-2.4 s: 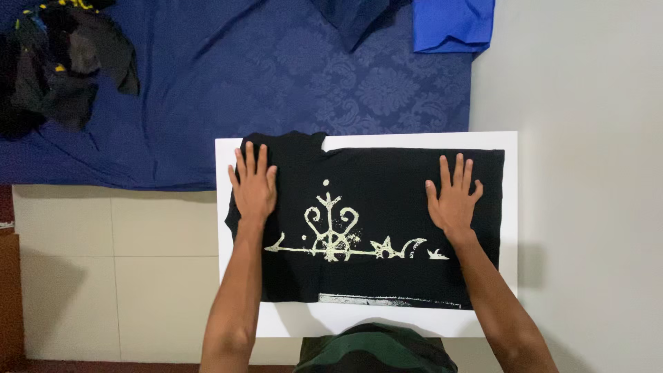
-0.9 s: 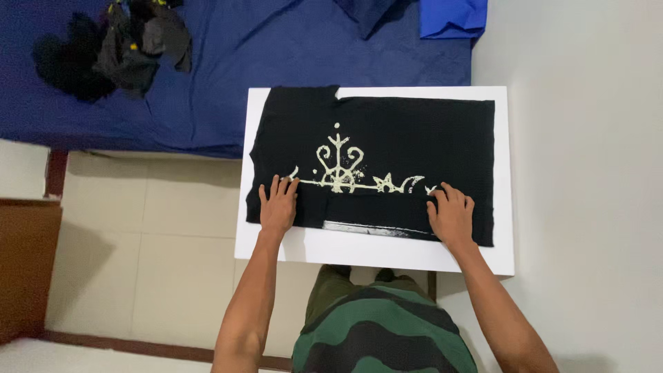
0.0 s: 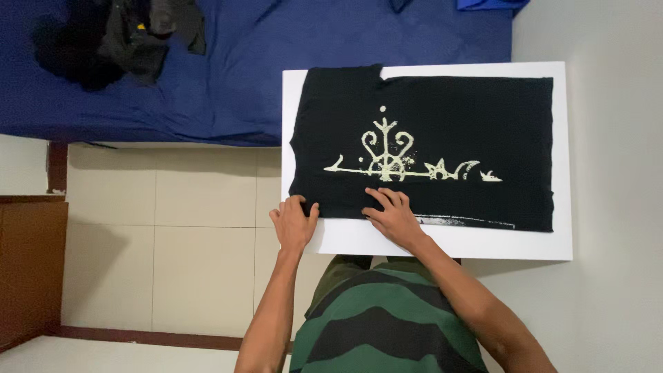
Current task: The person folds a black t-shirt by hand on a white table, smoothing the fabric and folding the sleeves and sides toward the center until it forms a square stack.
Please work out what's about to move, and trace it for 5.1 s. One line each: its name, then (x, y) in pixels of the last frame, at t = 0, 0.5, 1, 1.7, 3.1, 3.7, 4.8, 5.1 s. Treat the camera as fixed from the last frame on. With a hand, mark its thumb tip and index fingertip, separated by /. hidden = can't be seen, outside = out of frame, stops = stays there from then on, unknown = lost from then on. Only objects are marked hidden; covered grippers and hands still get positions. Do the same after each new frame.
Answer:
black printed t-shirt: (423, 149) (422, 153) (422, 150) (422, 150) (422, 150) (418, 143) (400, 144) (394, 144)
left hand: (316, 205)/(303, 200) (303, 206)/(296, 198) (360, 215)/(360, 194) (419, 205)/(413, 180) (468, 188)/(464, 172) (533, 186)/(531, 173) (525, 198)/(539, 182) (522, 199)/(538, 184)
right hand: (370, 221)/(365, 212) (368, 221)/(363, 215) (397, 217)/(396, 196) (484, 200)/(481, 177) (553, 196)/(566, 187) (551, 221)/(558, 217) (541, 217)/(548, 220) (541, 218)/(541, 219)

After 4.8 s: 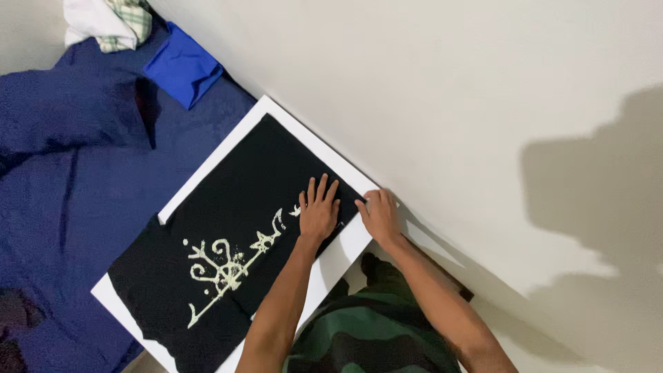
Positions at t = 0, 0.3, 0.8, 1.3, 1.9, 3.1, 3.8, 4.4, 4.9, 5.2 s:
black printed t-shirt: (238, 240) (237, 243) (238, 242) (247, 227) (247, 227) (247, 227) (252, 229) (247, 232) (240, 241) (240, 241)
left hand: (337, 201)/(335, 181) (336, 204)/(335, 184) (333, 206)/(332, 182) (298, 236)/(288, 220) (263, 281)/(245, 268) (147, 281)/(133, 274) (124, 239)/(125, 249) (111, 246)/(93, 246) (84, 274)/(59, 272) (92, 298)/(65, 297)
right hand: (358, 204)/(365, 199) (359, 203)/(363, 202) (361, 202)/(364, 197) (313, 218)/(303, 202) (286, 245)/(271, 230) (219, 204)/(210, 189) (209, 159)/(206, 151) (217, 155)/(214, 149) (222, 162)/(222, 158) (233, 165)/(231, 163)

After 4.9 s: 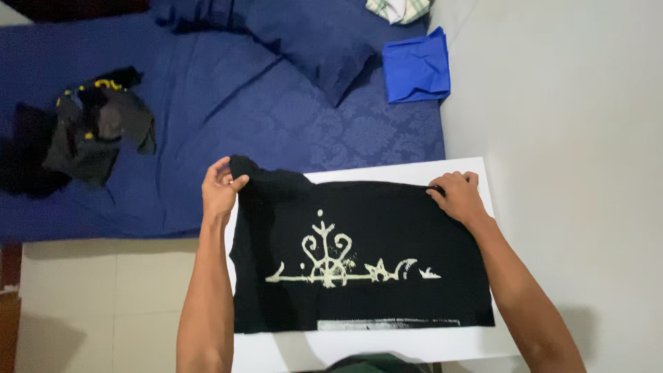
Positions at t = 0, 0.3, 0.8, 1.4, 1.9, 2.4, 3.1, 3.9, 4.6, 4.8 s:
black printed t-shirt: (360, 254) (365, 257) (362, 268) (359, 266) (355, 265) (350, 262) (359, 267) stops
left hand: (246, 178)/(229, 158) (242, 208)/(224, 189) (234, 271)/(215, 254) (234, 299)/(218, 283) (295, 287)/(290, 267) (317, 265)/(313, 252) (322, 267)/(318, 254) (240, 229)/(235, 235) (238, 226)/(234, 227) (236, 227)/(233, 228)
right hand: (431, 194)/(432, 190) (446, 211)/(445, 207) (450, 247)/(447, 242) (453, 264)/(448, 258) (473, 243)/(493, 230) (477, 237)/(484, 238) (466, 237)/(481, 219) (484, 208)/(487, 216) (482, 210)/(491, 204) (482, 209)/(491, 204)

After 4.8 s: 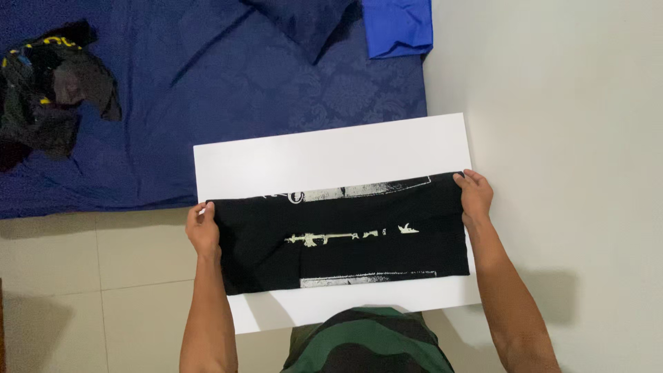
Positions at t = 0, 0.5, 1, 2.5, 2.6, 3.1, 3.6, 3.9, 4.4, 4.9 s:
black printed t-shirt: (342, 234) (342, 231) (341, 233) (339, 236) (339, 236) (339, 236) (334, 242) (327, 243) (338, 242) (338, 242)
left hand: (211, 205)/(208, 205) (214, 205)/(211, 207) (215, 203)/(216, 211) (315, 220)/(307, 195) (313, 224)/(304, 198) (231, 264)/(208, 253) (223, 276)/(213, 256) (212, 299)/(213, 292) (216, 228)/(205, 208) (226, 232)/(213, 211)
right hand: (456, 177)/(465, 171) (454, 177)/(462, 174) (456, 177)/(465, 171) (367, 206)/(372, 179) (367, 207)/(372, 179) (274, 242)/(269, 218) (263, 252)/(258, 245) (272, 274)/(258, 256) (266, 250)/(268, 222) (271, 253)/(276, 223)

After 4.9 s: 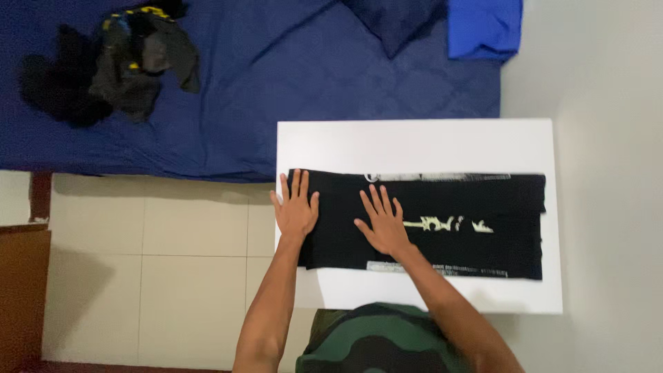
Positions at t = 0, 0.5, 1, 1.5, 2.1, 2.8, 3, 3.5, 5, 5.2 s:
left hand: (316, 194)/(305, 172) (350, 215)/(348, 192) (389, 224)/(389, 202) (390, 221)/(394, 201) (386, 211)/(385, 203) (409, 215)/(408, 204) (409, 213)/(407, 208) (416, 232)/(411, 215) (394, 273)/(386, 244) (404, 272)/(390, 244)
right hand: (357, 220)/(365, 192) (409, 216)/(410, 194) (463, 213)/(469, 191) (513, 212)/(522, 188) (553, 215)/(556, 211) (543, 211)/(546, 213) (551, 212)/(553, 215) (495, 229)/(496, 207) (508, 257)/(531, 231) (510, 250)/(529, 226)

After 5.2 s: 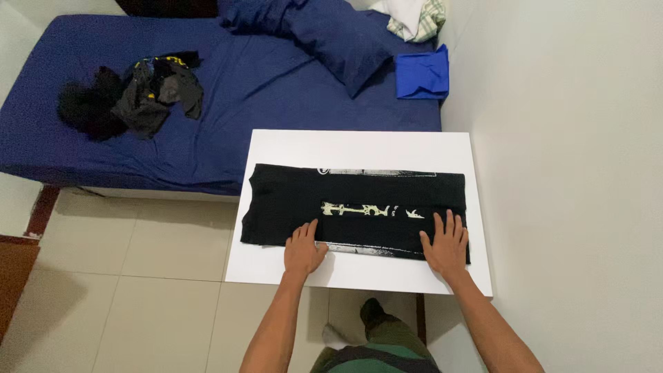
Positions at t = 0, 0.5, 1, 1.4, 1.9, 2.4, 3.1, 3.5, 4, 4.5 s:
left hand: (323, 242)/(313, 217) (331, 208)/(329, 188) (312, 196)/(311, 190) (316, 195)/(311, 188) (335, 177)/(328, 162) (361, 169)/(358, 155) (300, 159)/(300, 145) (319, 160)/(315, 144) (339, 173)/(338, 155) (351, 172)/(347, 155)
right hand: (422, 232)/(438, 212) (423, 219)/(436, 203) (428, 217)/(439, 202) (428, 214)/(441, 199) (423, 187)/(436, 170) (387, 179)/(395, 160) (348, 171)/(361, 152) (350, 170)/(362, 152) (384, 171)/(388, 157) (432, 175)/(441, 159)

